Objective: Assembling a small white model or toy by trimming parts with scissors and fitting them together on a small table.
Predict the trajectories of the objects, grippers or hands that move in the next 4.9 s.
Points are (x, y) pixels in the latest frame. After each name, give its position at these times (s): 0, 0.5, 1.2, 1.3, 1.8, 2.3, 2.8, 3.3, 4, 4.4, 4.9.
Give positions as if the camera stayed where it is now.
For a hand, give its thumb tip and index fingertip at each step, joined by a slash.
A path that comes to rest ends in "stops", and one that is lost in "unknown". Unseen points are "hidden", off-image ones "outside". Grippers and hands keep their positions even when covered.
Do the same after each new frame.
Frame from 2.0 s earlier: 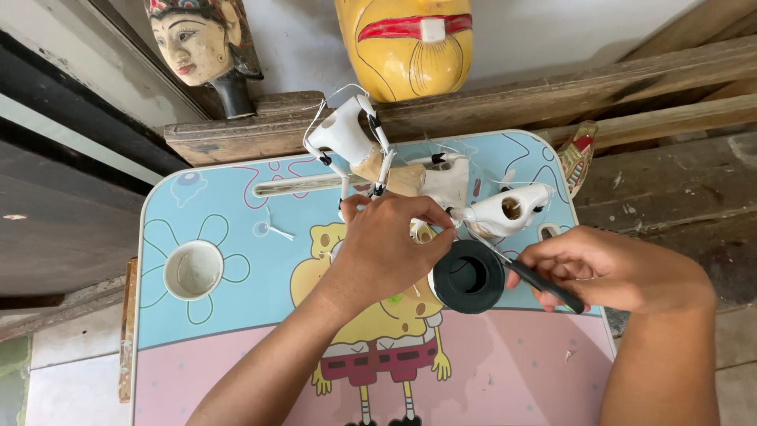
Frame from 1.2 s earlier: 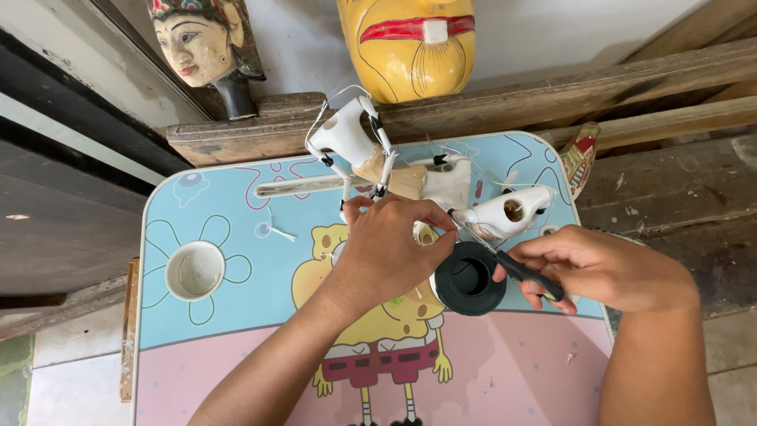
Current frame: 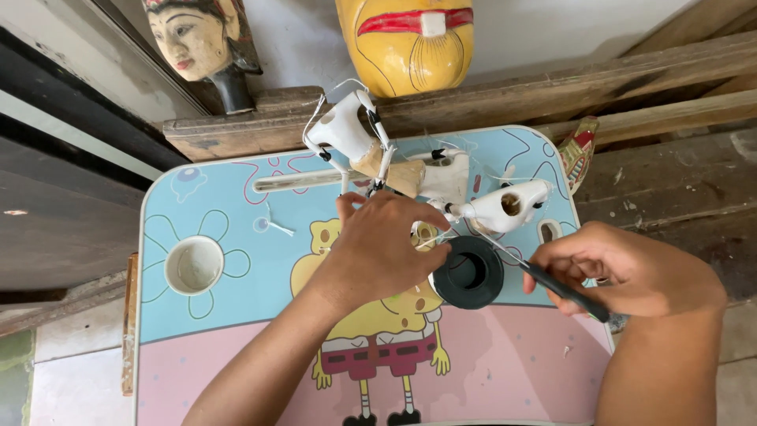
black-handled scissors: (535, 271) (546, 264) (558, 260) (553, 257) (540, 271) (542, 264) (532, 262) (529, 257) (520, 258) stops
left hand: (445, 247)/(446, 236) (487, 274)/(482, 250) (499, 290)/(497, 249) (495, 286)/(492, 254) (453, 242)/(441, 235) (480, 246)/(467, 239) (477, 243)/(472, 240) (480, 243)/(476, 242) (472, 245)/(468, 247) stops
right hand: (546, 306)/(535, 303) (550, 287)/(536, 288) (575, 270)/(534, 281) (581, 267)/(527, 281) (554, 301)/(533, 281) (563, 304)/(545, 265) (561, 306)/(541, 263) (554, 299)/(538, 259) (546, 297)/(533, 260) (549, 292)/(528, 264) (553, 289)/(530, 270)

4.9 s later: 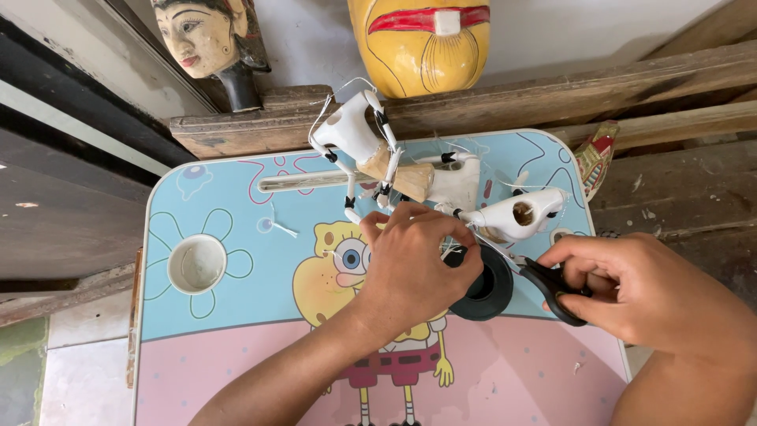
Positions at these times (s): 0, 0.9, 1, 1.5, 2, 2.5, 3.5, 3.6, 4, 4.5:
black-handled scissors: (532, 272) (531, 270) (532, 270) (552, 282) (563, 288) (527, 309) stops
left hand: (474, 251)/(470, 253) (473, 251)/(469, 255) (474, 251)/(470, 255) (475, 256)/(475, 259) (454, 248)/(451, 242) (460, 238)/(458, 222) (465, 223)/(459, 227) (464, 224)/(460, 230) (466, 220)/(463, 225) (463, 229)/(464, 230)
right hand: (563, 300)/(539, 280) (560, 297)/(537, 285) (562, 297)/(540, 283) (579, 312)/(556, 300) (588, 317)/(579, 292) (546, 293)/(547, 292) (488, 216)/(493, 232) (493, 216)/(494, 235) (499, 220)/(500, 236) (497, 229)/(497, 236)

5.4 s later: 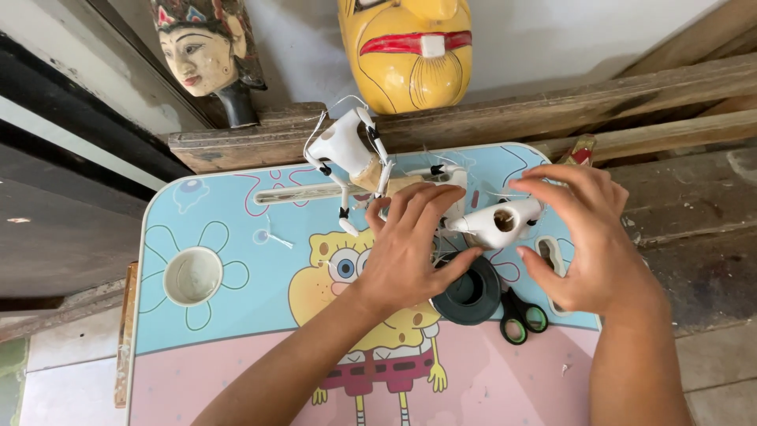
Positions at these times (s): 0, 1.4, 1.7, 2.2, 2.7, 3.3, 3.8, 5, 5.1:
white puppet torso with jointed arms: (498, 222) (391, 252) (361, 253) (375, 246) (376, 244) (375, 240) (384, 246) stops
left hand: (479, 252)/(459, 193) (403, 266)/(407, 223) (361, 267)/(372, 235) (361, 256)/(370, 224) (360, 258)/(364, 232) (373, 251)/(372, 224) (385, 216)/(398, 212) (387, 236)/(381, 236) (389, 237)/(378, 239)
right hand: (521, 250)/(513, 190) (502, 237)/(485, 195) (477, 234)/(467, 206) (473, 234)/(464, 213) (464, 234)/(456, 218) (458, 232)/(452, 222) (425, 248)/(433, 239) (396, 266)/(399, 237) (396, 267)/(393, 243)

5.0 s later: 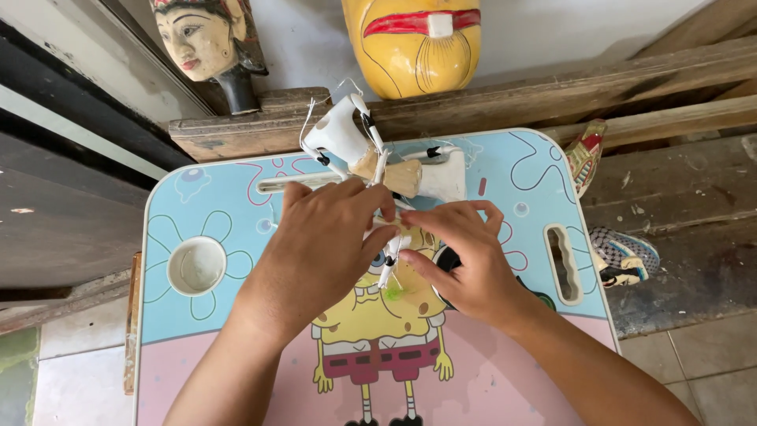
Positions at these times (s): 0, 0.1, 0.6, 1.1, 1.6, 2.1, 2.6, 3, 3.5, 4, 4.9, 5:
white puppet torso with jointed arms: (389, 240) (390, 238) (389, 237) (394, 238) (392, 235) (381, 210) (375, 205) (374, 213) (381, 226) (388, 228) (393, 234) (394, 236)
left hand: (392, 223)/(385, 224) (394, 224)/(383, 227) (403, 264)/(388, 227) (399, 253)/(396, 226) (395, 260)/(397, 229) (387, 238)/(385, 246) (362, 240)/(377, 237) (341, 250)/(351, 270) (315, 244)/(354, 246) (364, 222)/(356, 242) (393, 219)/(398, 219) (403, 217)/(400, 224)
right hand: (401, 254)/(405, 224) (401, 255)/(398, 231) (404, 254)/(395, 227) (406, 250)/(408, 244) (406, 247)/(412, 248) (413, 246)/(413, 240) (410, 247)/(407, 237) (411, 243)/(404, 230) (422, 236)/(420, 236) (447, 220)/(446, 220) (478, 207)/(477, 194) (508, 228)/(511, 223)

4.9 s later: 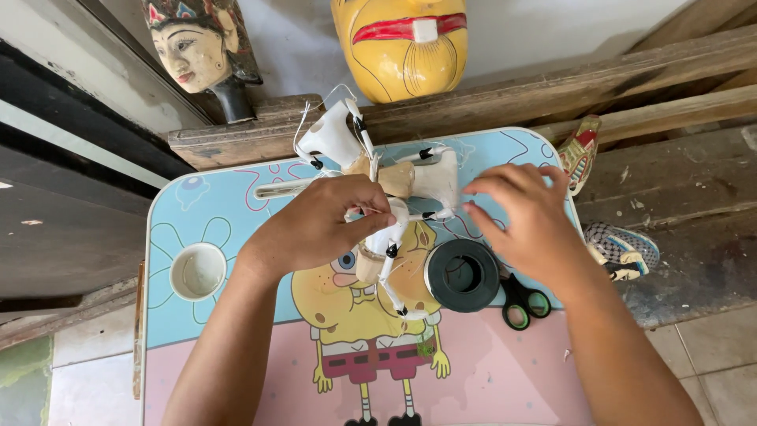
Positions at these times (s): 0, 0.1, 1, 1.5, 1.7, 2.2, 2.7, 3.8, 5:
black-handled scissors: (518, 295) (518, 295) (516, 268) (483, 217) (463, 257) (429, 273) (426, 259) (424, 255) (453, 228)
right hand: (470, 206)/(468, 193) (500, 226)/(504, 221) (526, 293)/(537, 266) (501, 241)/(488, 222) (473, 295)/(451, 272) (462, 286)/(428, 315) (453, 269)/(419, 295) (449, 261)/(419, 293) (425, 247)/(441, 213)

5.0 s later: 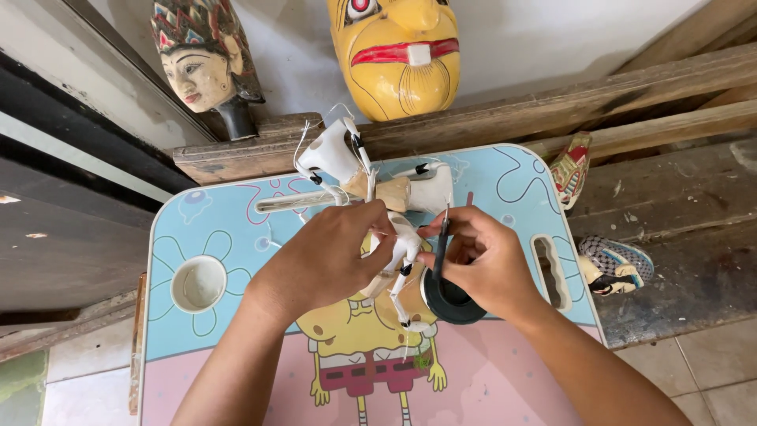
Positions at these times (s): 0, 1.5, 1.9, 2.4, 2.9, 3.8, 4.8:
black-handled scissors: (442, 243) (441, 237) (492, 224) (458, 281) (451, 271) (474, 255) (457, 261)
left hand: (387, 245)/(387, 239) (408, 254)/(409, 250) (405, 253)/(405, 247) (406, 249)/(402, 250) (402, 250)/(401, 251) stops
right hand: (419, 260)/(435, 227) (417, 266)/(429, 223) (469, 253)/(469, 226) (469, 291)/(459, 325) (463, 276)/(457, 314) (482, 268)/(473, 293) (458, 282)/(459, 295)

